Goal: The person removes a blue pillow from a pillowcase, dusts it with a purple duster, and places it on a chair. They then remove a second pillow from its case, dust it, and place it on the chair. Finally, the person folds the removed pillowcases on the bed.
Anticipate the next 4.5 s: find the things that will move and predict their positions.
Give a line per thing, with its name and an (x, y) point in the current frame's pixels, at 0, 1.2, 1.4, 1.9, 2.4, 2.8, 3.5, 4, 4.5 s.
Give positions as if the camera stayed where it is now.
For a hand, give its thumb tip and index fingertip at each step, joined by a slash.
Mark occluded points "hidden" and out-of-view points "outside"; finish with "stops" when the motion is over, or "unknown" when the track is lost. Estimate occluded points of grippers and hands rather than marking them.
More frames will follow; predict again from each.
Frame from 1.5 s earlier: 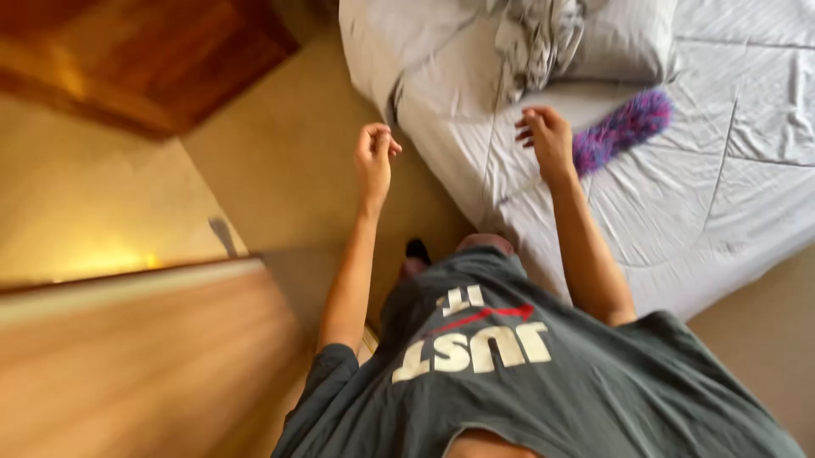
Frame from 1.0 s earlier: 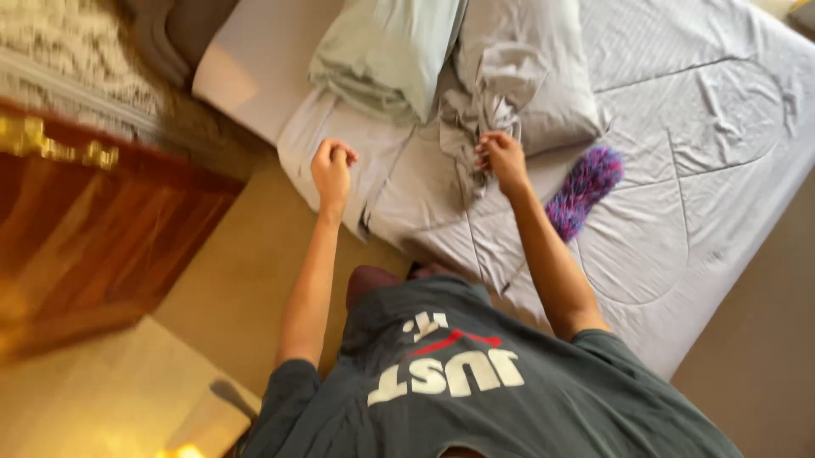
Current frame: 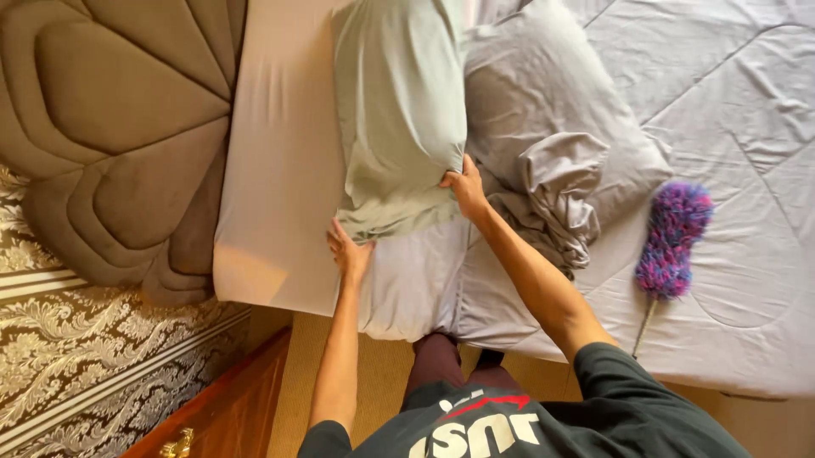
blue sailboat-print pillow: hidden (574, 180) (584, 251) (570, 270) (529, 202) (560, 149) (513, 190) (527, 127) (623, 106)
pale green striped pillowcase: (401, 114) (552, 120) (523, 143) (503, 175) (528, 198) (503, 168) (509, 210) (488, 193) (500, 163)
left hand: (373, 241)/(332, 219) (482, 117)/(479, 125) (514, 188)/(513, 152) (588, 280)/(547, 235) (538, 136)/(498, 98) (532, 151)/(533, 147) (527, 138)/(484, 163) (464, 119)/(463, 115) (444, 117)/(442, 118)
right hand: (442, 178)/(448, 161) (620, 189)/(630, 163) (621, 164)/(616, 160) (589, 208)/(573, 180) (634, 160)/(629, 155) (653, 126)/(632, 102) (590, 164)/(616, 99) (506, 163)/(520, 82) (530, 152)/(521, 92)

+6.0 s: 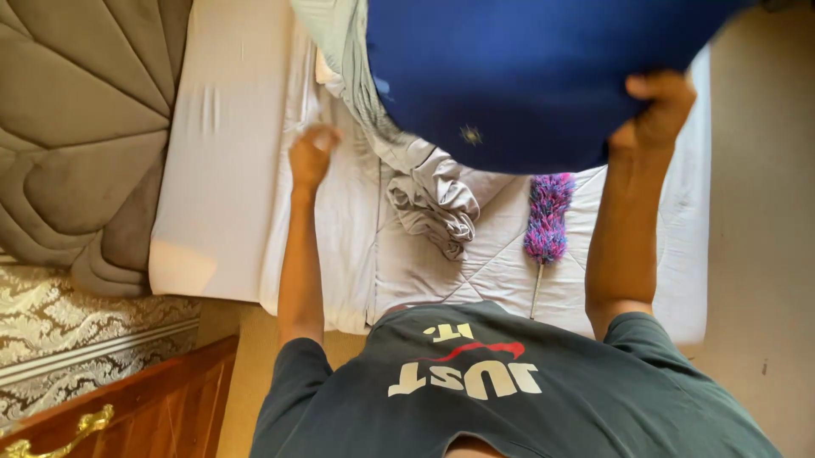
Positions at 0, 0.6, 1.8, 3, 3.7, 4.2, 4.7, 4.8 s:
blue sailboat-print pillow: (528, 70) (628, 121) (485, 131) (467, 134) (481, 158) (489, 181) (478, 172) (479, 178)
pale green striped pillowcase: (341, 57) (366, 114) (384, 178) stops
purple fluffy duster: (548, 219) (548, 219) (548, 219) (636, 172) (601, 125) (580, 123) (549, 110) (584, 97)
left hand: (335, 138)/(335, 134) (230, 91)/(235, 93) (366, 106)/(356, 98) (420, 161)/(404, 158) (437, 192)/(412, 189) (410, 158)/(398, 156) (388, 158)/(380, 160) (386, 180)/(375, 181)
right hand: (634, 87)/(640, 16) (766, 129)/(781, 140) (640, 98)/(659, 99) (602, 238)/(604, 237) (583, 195)/(578, 197) (584, 197)/(578, 198) (565, 178)/(559, 175) (593, 174)/(591, 175)

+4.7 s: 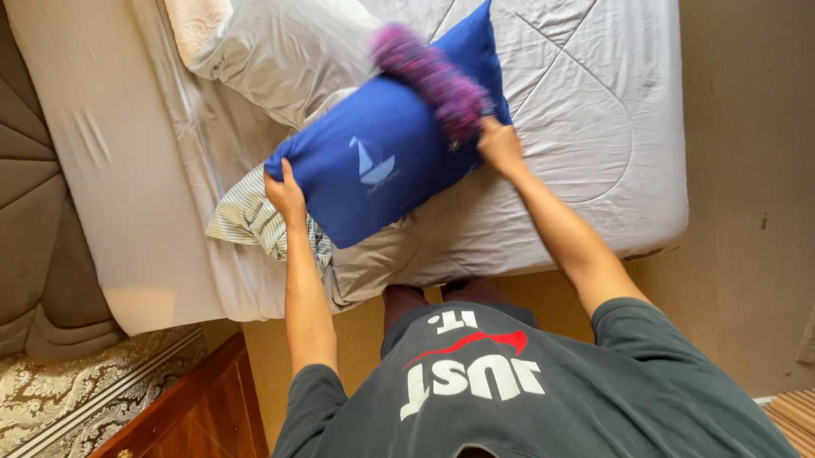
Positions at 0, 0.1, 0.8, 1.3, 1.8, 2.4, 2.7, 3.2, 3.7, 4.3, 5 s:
blue sailboat-print pillow: (395, 140) (400, 141) (410, 165) (379, 133) (398, 163) (401, 172) (380, 155) (380, 155) (393, 211) (399, 107) (409, 141)
purple fluffy duster: (433, 84) (472, 56) (526, 69) (393, 55) (325, 156) (341, 126) (393, 53) (447, 37) (451, 112) (526, 70) (526, 94)
left hand: (282, 158)/(276, 160) (294, 178)/(283, 182) (423, 104)/(416, 112) (324, 115)/(326, 118) (284, 127)/(276, 138) (300, 131)/(307, 132) (294, 140)/(298, 150) (291, 160)/(275, 149) (371, 118)/(347, 119) (270, 52)/(270, 44) (304, 145)/(309, 141)
right hand: (490, 131)/(482, 129) (523, 111)/(521, 112) (527, 162)/(519, 161) (456, 118)/(452, 118) (410, 185)/(407, 173) (433, 154)/(427, 147) (452, 117)/(443, 111) (493, 90)/(493, 94) (483, 182)/(480, 180) (526, 109)/(530, 87) (528, 147)/(524, 147)

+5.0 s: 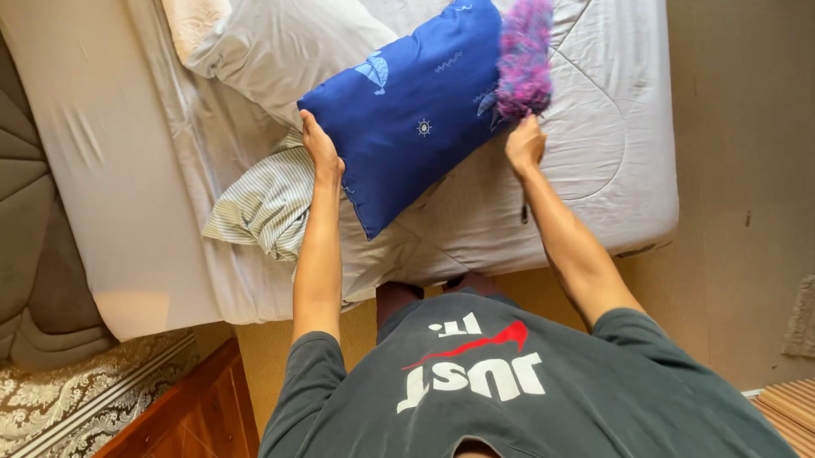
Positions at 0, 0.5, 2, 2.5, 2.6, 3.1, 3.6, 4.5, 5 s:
blue sailboat-print pillow: (407, 108) (422, 109) (406, 111) (392, 107) (387, 102) (396, 111) (397, 113) (360, 46) (381, 39)
purple fluffy duster: (525, 57) (471, 36) (411, 95) (416, 117) (494, 80) (467, 35) (442, 61) (393, 38) (322, 122)
left hand: (302, 106)/(307, 106) (314, 120)/(318, 111) (291, 97)/(293, 104) (268, 95)/(274, 116) (268, 102)/(276, 121) (282, 128)/(278, 131) (301, 116)/(296, 121) (315, 130)/(316, 125) (324, 137)/(325, 141)
right hand: (526, 120)/(523, 121) (495, 89)/(490, 85) (477, 149)/(472, 145) (488, 173)/(482, 174) (521, 150)/(516, 142) (511, 92)/(507, 91) (496, 120)/(488, 113) (454, 122)/(450, 119) (408, 174)/(400, 155)

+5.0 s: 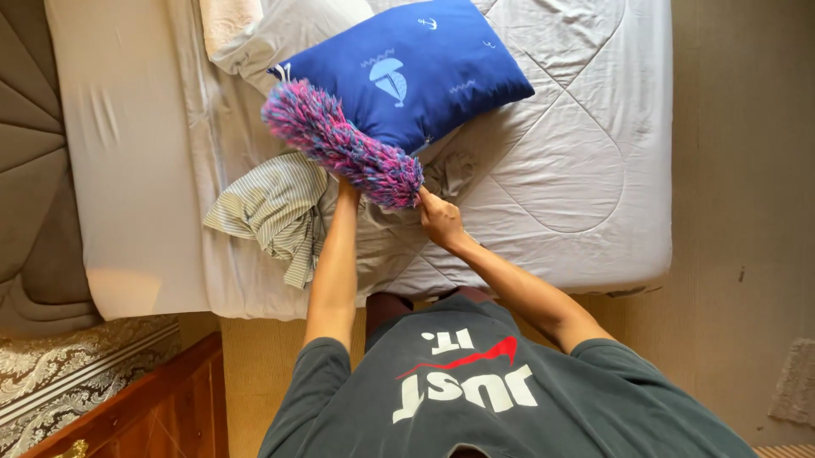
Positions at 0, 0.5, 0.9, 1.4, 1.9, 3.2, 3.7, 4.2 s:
blue sailboat-print pillow: (407, 76) (390, 108) (379, 97) (376, 118) (372, 116) (386, 150) (391, 147) (394, 147)
purple fluffy duster: (344, 144) (429, 84) (484, 84) (476, 99) (451, 109) (443, 63) (396, 80) (397, 95)
left hand: (343, 158)/(343, 162) (336, 169)/(336, 170) (308, 157)/(303, 157) (303, 192)/(304, 193) (287, 199)/(289, 198) (317, 189)/(310, 181) (321, 226)/(307, 218) (317, 220)/(305, 210)
right hand: (418, 201)/(413, 183) (456, 169)/(452, 167) (503, 153)/(504, 157) (503, 165)/(504, 169) (494, 175)/(495, 168) (482, 122)/(476, 121) (461, 121)/(457, 112) (467, 131)/(461, 125)

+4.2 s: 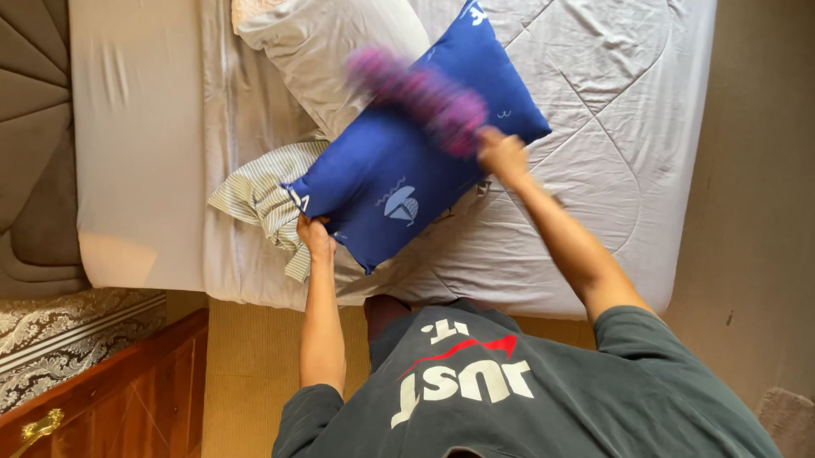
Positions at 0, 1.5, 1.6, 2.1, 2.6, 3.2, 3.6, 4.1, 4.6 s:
blue sailboat-print pillow: (410, 153) (426, 143) (431, 162) (446, 171) (440, 153) (408, 151) (434, 147) (418, 143) (553, 182)
purple fluffy duster: (420, 102) (463, 64) (434, 107) (369, 157) (377, 141) (463, 123) (403, 133) (549, 152) (518, 227)
left hand: (327, 219)/(316, 208) (394, 179)/(385, 186) (414, 212)/(404, 216) (345, 136)/(338, 144) (361, 147)/(354, 154) (305, 133)/(300, 144) (322, 114)/(327, 129) (325, 127)/(315, 129) (513, 160)/(495, 152)
right hand: (486, 143)/(481, 137) (505, 132)/(500, 126) (486, 153)/(483, 150) (443, 193)/(440, 184) (460, 162)/(456, 153) (494, 187)/(489, 188) (461, 202)/(458, 190) (540, 211)/(538, 211) (527, 193)/(548, 167)

